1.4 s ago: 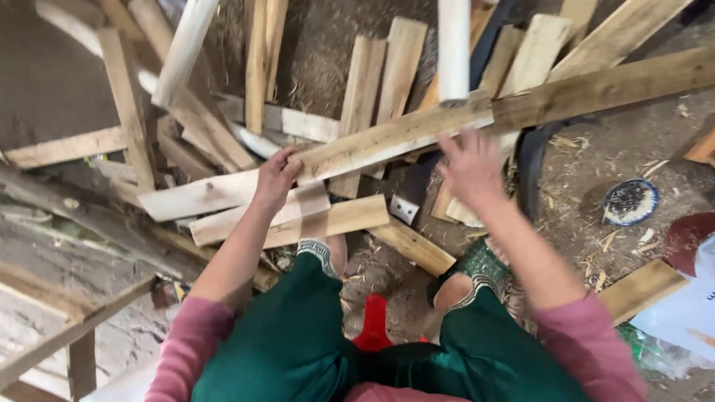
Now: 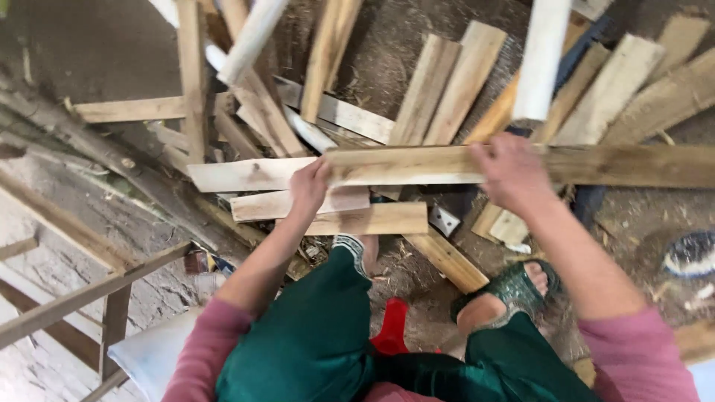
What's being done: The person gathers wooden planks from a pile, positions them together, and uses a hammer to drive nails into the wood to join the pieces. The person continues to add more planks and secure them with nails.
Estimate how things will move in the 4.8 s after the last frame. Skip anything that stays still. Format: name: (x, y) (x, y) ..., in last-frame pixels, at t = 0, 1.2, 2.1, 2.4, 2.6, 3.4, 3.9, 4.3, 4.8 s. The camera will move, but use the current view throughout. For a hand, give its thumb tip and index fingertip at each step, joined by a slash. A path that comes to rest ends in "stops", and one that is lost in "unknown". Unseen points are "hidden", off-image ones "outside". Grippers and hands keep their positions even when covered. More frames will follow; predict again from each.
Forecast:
short pale plank with white edge: (404, 165) (417, 165) (426, 164) (398, 169) (388, 163) (359, 169) stops
long brown wooden plank: (581, 165) (581, 148) (572, 97) (545, 105) (524, 88) (514, 79) (497, 74) (489, 75) (514, 63)
hand saw with black and white handle: (460, 195) (460, 195) (460, 195) (460, 195) (460, 195) (473, 177) (478, 172) (487, 171) (533, 187)
short tan wooden offcut: (445, 258) (445, 258) (445, 258) (439, 272) (410, 261) stops
left hand: (330, 162)/(327, 156) (416, 188)/(437, 156) (424, 216)/(437, 158) (397, 216)/(399, 162) (388, 217)/(384, 160) (362, 217)/(352, 161) (364, 220)/(354, 160) (365, 220)/(356, 161) (361, 217)/(351, 159)
right hand: (483, 177)/(477, 140) (653, 362)/(671, 361) (439, 244)/(433, 234) (457, 280)/(450, 256) (443, 265)/(444, 259) (430, 262)/(419, 252) (419, 254)/(418, 249) (421, 239)/(431, 232) (492, 270)/(499, 248)

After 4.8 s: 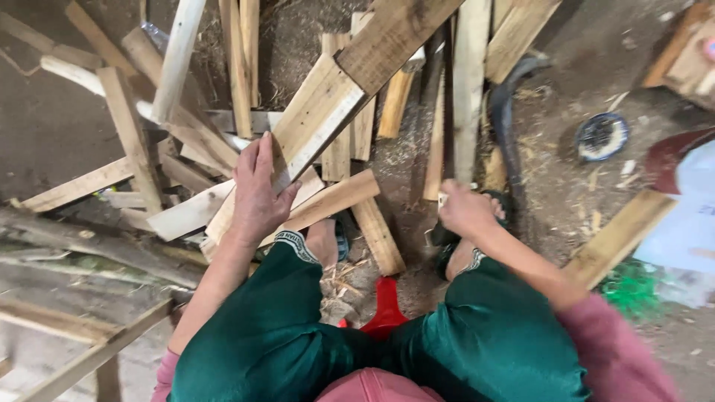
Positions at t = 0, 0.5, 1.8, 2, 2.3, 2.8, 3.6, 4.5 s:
short pale plank with white edge: (286, 152) (306, 146) (373, 105) (383, 95) (390, 89) (386, 94) (394, 80) (394, 80)
long brown wooden plank: (391, 36) outside (505, 71) (513, 63) (507, 71) stops
hand saw with black and white handle: (448, 128) (603, 129) (481, 123) (502, 107) (485, 98) (488, 103) (473, 93) (471, 103)
left hand: (300, 187)/(268, 133) (323, 181)/(297, 116) (381, 126)/(388, 88) (394, 121)/(395, 94) (403, 117)/(402, 83) (445, 106)/(449, 52) (332, 108)/(326, 102) (421, 106)/(430, 63)
right hand: (444, 212)/(444, 191) (595, 247)/(579, 238) (486, 211)/(499, 197) (497, 196)/(497, 200) (488, 192)/(492, 197) (496, 196)/(505, 180) (492, 193)/(497, 178) (487, 196)/(497, 177)

